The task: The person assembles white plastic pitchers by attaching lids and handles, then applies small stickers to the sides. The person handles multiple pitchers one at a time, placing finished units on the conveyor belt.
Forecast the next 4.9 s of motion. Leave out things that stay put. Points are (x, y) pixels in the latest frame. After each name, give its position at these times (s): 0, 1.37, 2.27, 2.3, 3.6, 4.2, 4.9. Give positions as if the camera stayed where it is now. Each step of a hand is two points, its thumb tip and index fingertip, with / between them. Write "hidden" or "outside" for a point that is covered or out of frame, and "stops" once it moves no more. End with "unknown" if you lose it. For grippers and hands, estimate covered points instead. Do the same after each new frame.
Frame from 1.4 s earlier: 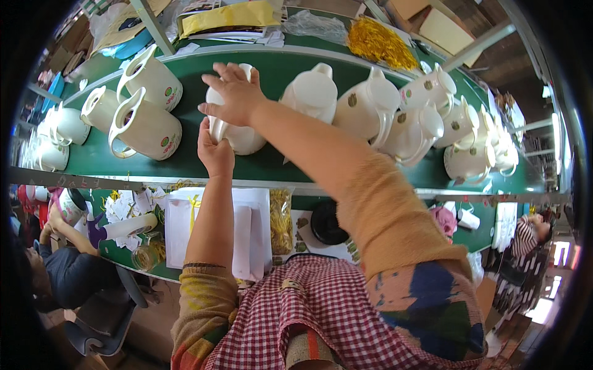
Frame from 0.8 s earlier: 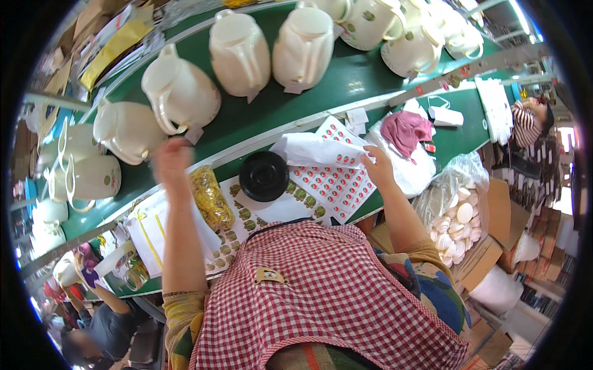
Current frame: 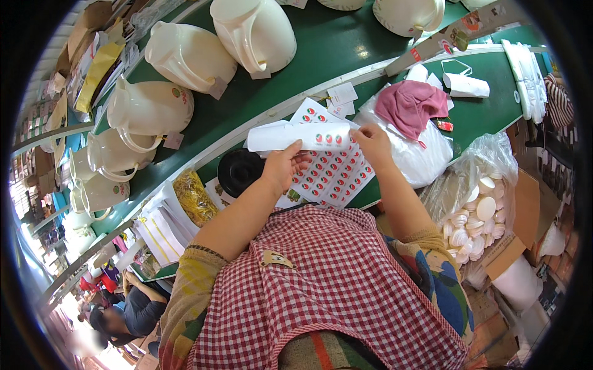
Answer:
white plastic pitcher: (255, 32) (255, 32) (266, 28) (269, 28) (274, 37) (277, 37) (326, 8)
curled, nearly empty sticker sheet: (299, 138) (284, 142) (290, 140) stops
small round red and green sticker: hidden hidden (327, 79) (327, 79) (287, 35) (288, 37) hidden
left hand: (299, 142)/(302, 143) (304, 151)/(301, 142) (263, 20)/(262, 20) (260, 8)/(261, 10) outside outside (354, 34)/(345, 24)
right hand: (351, 135)/(354, 136) (317, 149)/(317, 146) (332, 93)/(328, 90) (333, 85)/(329, 83) (302, 47)/(300, 42) (302, 64)/(294, 45) (365, 100)/(361, 95)

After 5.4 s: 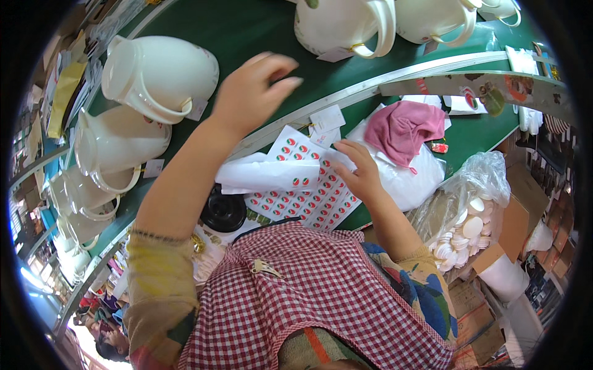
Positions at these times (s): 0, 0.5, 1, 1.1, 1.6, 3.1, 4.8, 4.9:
white plastic pitcher: (162, 76) (162, 76) (162, 76) (162, 76) (162, 76) (210, 78) (194, 72) (192, 73)
curled, nearly empty sticker sheet: (269, 176) (260, 179) (251, 181) (250, 183) (241, 185) (262, 182) stops
left hand: (293, 86)/(286, 76) (278, 192)/(282, 186) (276, 185)/(281, 176) (277, 186)/(283, 177) (277, 186)/(282, 178) (188, 26)/(194, 30) (196, 10)/(203, 16) (196, 10)/(203, 15)
right hand: (334, 165)/(335, 148) (293, 179)/(287, 165) (290, 198)/(292, 190) (289, 197)/(292, 190) (288, 190)/(289, 187) (262, 98)/(257, 94) (237, 112)/(225, 83) (234, 113)/(223, 79)

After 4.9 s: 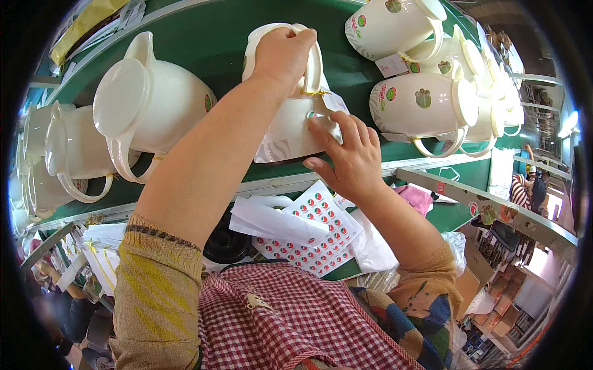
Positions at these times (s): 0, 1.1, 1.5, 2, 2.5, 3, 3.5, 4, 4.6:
white plastic pitcher: (287, 97) (339, 37) (342, 40) (347, 43) (351, 46) stops
curled, nearly empty sticker sheet: (278, 223) (278, 223) (278, 223) (269, 229) (244, 237) (207, 248) (175, 253) (223, 239) (258, 229)
small round red and green sticker: hidden (308, 240) (308, 240) (304, 247) hidden hidden hidden (322, 248) hidden
left hand: (315, 33)/(308, 40) (376, 62)/(360, 52) (349, 97)/(341, 87) (282, 246)/(281, 239) (275, 247)/(273, 234) (269, 267)/(266, 254) (226, 299)/(219, 285) (259, 286)/(256, 267) (182, 165)/(172, 145)
right hand: (305, 159)/(314, 123) (350, 221)/(350, 214) (330, 235)/(336, 224) (307, 241)/(306, 237) (289, 267)/(296, 260) (280, 268)/(277, 265) (244, 283)/(236, 283) (322, 266)/(311, 254) (349, 268)/(345, 260)

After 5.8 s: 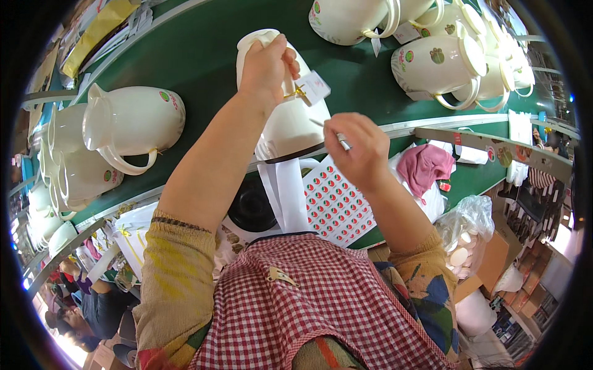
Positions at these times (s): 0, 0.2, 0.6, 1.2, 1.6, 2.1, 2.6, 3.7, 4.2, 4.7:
white plastic pitcher: (282, 100) (283, 98) (283, 96) (283, 96) (284, 96) outside hidden (295, 16) stops
curled, nearly empty sticker sheet: (285, 196) (285, 196) (285, 196) (285, 196) (285, 196) (285, 196) (289, 187) (234, 283) (254, 260) hidden
left hand: (282, 37)/(284, 44) (293, 36)/(294, 43) (299, 37)/(298, 44) (301, 36)/(303, 42) (299, 36)/(301, 41) outside (270, 39)/(262, 2) (233, 278)/(238, 272) (264, 280)/(266, 253) (333, 333)/(353, 324)
right hand: (331, 128)/(333, 125) (321, 131)/(322, 129) (317, 132)/(319, 129) (315, 139)/(313, 128) (307, 147)/(311, 107) (356, 176)/(355, 169) (297, 207)/(310, 186) (265, 309)/(268, 295) (344, 315)/(354, 313) (333, 326)/(334, 321)

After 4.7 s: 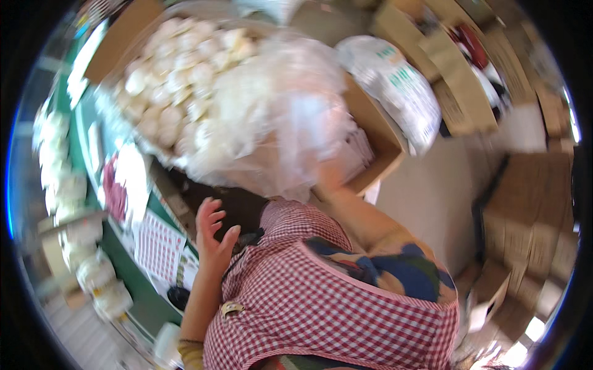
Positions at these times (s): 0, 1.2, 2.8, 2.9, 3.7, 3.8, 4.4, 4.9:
full sheet of red and green stickers: (158, 247) (158, 244) (158, 266) (158, 266) (165, 251) (165, 250) (148, 269) (150, 269)
left hand: (235, 229)/(215, 203) (174, 270)/(172, 271) (163, 276)/(166, 273) (163, 276)/(166, 272) (169, 260)/(167, 263) (169, 259)/(169, 263) (161, 275)/(160, 271) (160, 276)/(158, 272)
right hand: (309, 164)/(309, 159) (189, 241)/(169, 237) (152, 269)/(152, 264) (151, 267)/(151, 263) (158, 250)/(154, 250) (158, 250)/(155, 250) (145, 272)/(140, 273) (151, 275)/(149, 274)

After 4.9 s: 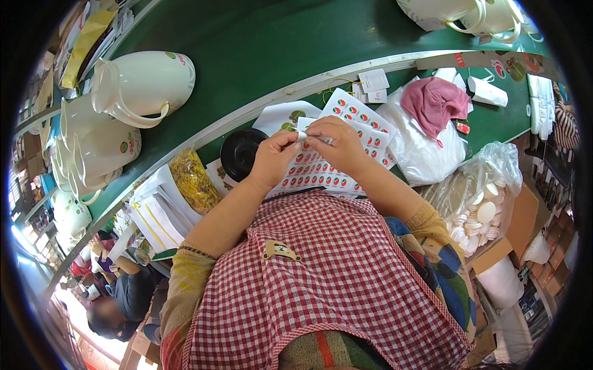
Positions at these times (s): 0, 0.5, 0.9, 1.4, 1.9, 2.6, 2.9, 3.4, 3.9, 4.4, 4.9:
white plastic pitcher: (145, 84) (145, 84) (145, 84) (195, 52) (233, 45) (227, 39) (225, 38) (221, 36) (222, 37) outside outside
full sheet of red and green stickers: (326, 162) (325, 160) (315, 152) stops
small round red and green sticker: (302, 136) (310, 123) (326, 101) (228, 150) (294, 17) (255, 37) (254, 40) (258, 43) (256, 47) hidden hidden
left hand: (299, 146)/(304, 139) (292, 148)/(295, 136) (151, 127)/(137, 125) (158, 18)/(168, 17) outside outside outside outside outside outside (188, 55)/(182, 39)
right hand: (309, 141)/(310, 134) (315, 125)/(314, 126) (332, 101)/(328, 102) (241, 139)/(234, 135) (301, 25)/(298, 23) (270, 47)/(261, 39) (272, 52)/(259, 44) (278, 59)/(263, 48) (263, 73)/(265, 35) (347, 100)/(341, 97) (346, 129)/(343, 123)

